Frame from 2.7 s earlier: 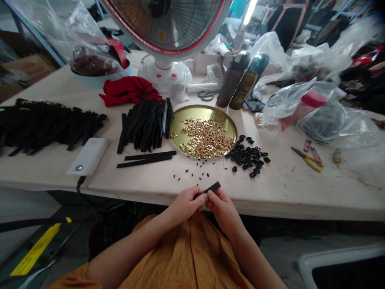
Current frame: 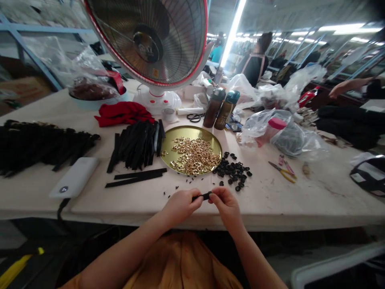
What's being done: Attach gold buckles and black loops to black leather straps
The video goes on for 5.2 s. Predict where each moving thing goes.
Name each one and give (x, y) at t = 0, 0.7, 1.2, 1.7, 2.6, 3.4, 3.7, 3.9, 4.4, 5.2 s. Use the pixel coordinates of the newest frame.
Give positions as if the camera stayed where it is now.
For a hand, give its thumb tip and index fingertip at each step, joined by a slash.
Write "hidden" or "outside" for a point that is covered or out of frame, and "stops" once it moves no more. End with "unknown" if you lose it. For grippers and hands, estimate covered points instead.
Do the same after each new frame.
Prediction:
black leather strap with gold buckle: (201, 197) (201, 199) (200, 200) (198, 211) (194, 225) (198, 218) (196, 209) (193, 193) (186, 187) (186, 187)
black leather strap: (134, 180) (134, 180) (134, 180) (134, 180) (134, 180) (134, 180) (134, 180) (134, 180) (131, 187) (182, 207)
small black loop: (209, 194) (205, 198) (201, 201) hidden hidden hidden hidden hidden hidden hidden
left hand: (201, 198)/(200, 205) (201, 201)/(201, 201) (198, 203)/(199, 197) (199, 213)/(196, 215) (191, 230)/(192, 228) (198, 222)/(197, 227) (198, 213)/(194, 216) (187, 192)/(185, 193) (150, 181)/(149, 181) (195, 194)/(197, 188)
right hand: (212, 195)/(213, 192) (207, 199)/(206, 204) (216, 197)/(207, 202) (206, 210)/(203, 210) (200, 225)/(198, 223) (205, 214)/(201, 207) (203, 203)/(198, 199) (205, 190)/(201, 187) (217, 183)/(215, 178) (228, 173)/(228, 173)

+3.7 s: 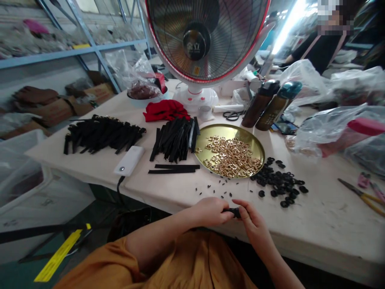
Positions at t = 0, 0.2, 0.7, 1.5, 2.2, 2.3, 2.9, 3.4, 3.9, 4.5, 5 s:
black leather strap with gold buckle: (232, 211) (228, 195) (221, 186) stops
black leather strap: (172, 171) (172, 171) (169, 176) (218, 206) (225, 211) (228, 213) (224, 220) (235, 199) (234, 205) (237, 211) (241, 209)
small black loop: hidden hidden hidden (271, 180) (264, 186) (256, 190) (249, 199) (246, 198) (244, 203) (240, 213) (243, 211)
left hand: (233, 216)/(228, 218) (222, 192)/(218, 192) (184, 173)/(183, 173) (232, 196)/(233, 190) (241, 201)/(246, 198) (243, 202)/(251, 199) (242, 209)/(250, 204) (236, 203)/(239, 210) (235, 207)/(234, 215) (237, 215)/(235, 221) (240, 211)/(237, 219)
right hand: (239, 207)/(233, 202) (242, 194)/(237, 190) (258, 190)/(255, 183) (273, 180)/(271, 181) (266, 186)/(263, 179) (260, 190)/(255, 182) (251, 200)/(252, 204) (250, 200)/(249, 194) (246, 205)/(245, 200) (243, 214)/(240, 209) (248, 208)/(241, 205)

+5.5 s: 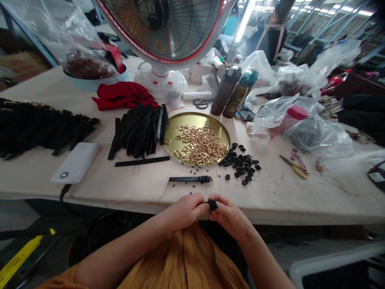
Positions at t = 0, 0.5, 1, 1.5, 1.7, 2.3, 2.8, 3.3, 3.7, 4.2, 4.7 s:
black leather strap: (208, 205) (205, 192) (196, 184) (190, 201) (188, 204) (189, 192) (200, 185) (203, 189) (202, 190) (207, 189) (208, 189)
small gold buckle: hidden hidden hidden (203, 173) (202, 180) (206, 182) (207, 181) (206, 187) (213, 183) (207, 191) (203, 191)
left hand: (207, 206)/(202, 214) (201, 194)/(205, 193) (193, 187)/(193, 192) (201, 178)/(199, 185) (202, 182)/(199, 186) (206, 184)/(201, 188) (201, 190)/(204, 192) (203, 192)/(204, 195) (204, 193)/(204, 200) (207, 192)/(203, 198) (208, 194)/(198, 200)
right hand: (213, 204)/(211, 200) (206, 192)/(204, 191) (215, 159)/(215, 162) (203, 179)/(204, 181) (200, 186)/(202, 186) (207, 181)/(208, 176) (211, 180)/(211, 177) (209, 184)/(207, 186) (217, 181)/(216, 183) (212, 185)/(209, 192) (207, 191)/(208, 192)

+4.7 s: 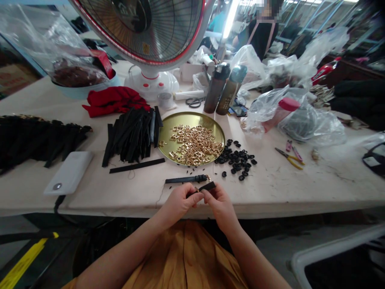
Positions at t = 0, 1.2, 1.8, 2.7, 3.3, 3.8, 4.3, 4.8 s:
black leather strap: (203, 189) (200, 181) (200, 186) (203, 194) (203, 195) (203, 201) (196, 205) (195, 209)
small gold buckle: (199, 191) hidden hidden hidden (201, 196) (201, 198) (207, 201) (213, 205)
small black loop: hidden (207, 179) (207, 184) (208, 191) (204, 195) hidden hidden hidden
left hand: (203, 194)/(195, 200) (203, 183)/(204, 191) (200, 191)/(202, 194) (203, 197)/(204, 204) (199, 200)/(205, 190) (202, 202)/(200, 197) (193, 209)/(192, 210) (193, 218)/(196, 208)
right hand: (203, 191)/(204, 191) (211, 178)/(211, 180) (212, 181)/(208, 184) (211, 188)/(210, 189) (208, 191)/(204, 192) (205, 201)/(202, 204) (206, 198)/(207, 205) (202, 204)/(204, 203)

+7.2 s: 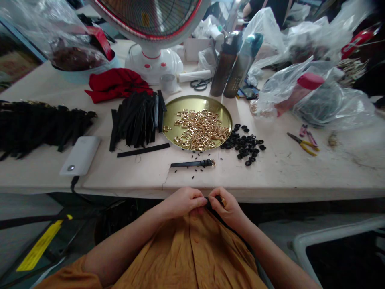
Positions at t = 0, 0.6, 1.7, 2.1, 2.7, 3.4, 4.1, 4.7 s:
black leather strap: (208, 203) (208, 201) (209, 204) (207, 202) (208, 204) (206, 206) (209, 197) (194, 157)
small gold buckle: (223, 201) (224, 199) (224, 202) (225, 200) (225, 202) (224, 206) (221, 202) (212, 161)
left hand: (208, 202)/(203, 211) (209, 197)/(200, 210) (209, 201)/(200, 212) (208, 201)/(202, 212) (209, 202)/(204, 212) (211, 204)/(204, 211) (212, 204)/(208, 210) (176, 151)/(176, 151)
right hand: (209, 198)/(210, 202) (211, 197)/(211, 199) (211, 199)/(208, 195) (213, 196)/(210, 193) (211, 198)/(208, 194) (211, 202)/(206, 196) (213, 197)/(207, 191) (215, 163)/(216, 159)

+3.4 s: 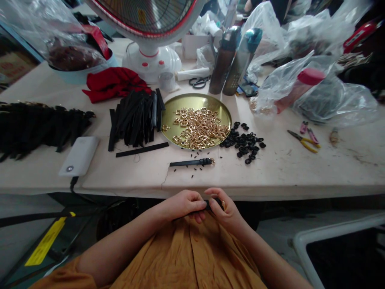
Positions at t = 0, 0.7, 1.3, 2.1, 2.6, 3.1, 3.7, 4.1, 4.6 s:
black leather strap: (206, 205) (209, 196) (194, 156) (191, 153) stops
black leather strap: (143, 149) (143, 149) (143, 149) (195, 176) (201, 191) (201, 190) stops
small gold buckle: (224, 205) (222, 201) (212, 160) (212, 158) (212, 158) (212, 158) hidden hidden hidden
small black loop: hidden hidden hidden (240, 151) (234, 161) (235, 167) (259, 152) (258, 148) (259, 152)
left hand: (211, 204)/(204, 210) (212, 203)/(208, 209) (175, 150)/(175, 150) (204, 172)/(204, 168) (214, 181)/(220, 167) (212, 177)/(218, 168) (213, 176)/(214, 172) (211, 176)/(212, 172) (214, 174)/(217, 175)
right hand: (211, 201)/(206, 195) (214, 196)/(207, 190) (215, 162)/(216, 158) (241, 154)/(242, 154) (236, 162)/(236, 159) (237, 167)/(234, 161) (260, 153)/(258, 152) (260, 149)/(257, 151) (261, 152)/(260, 150)

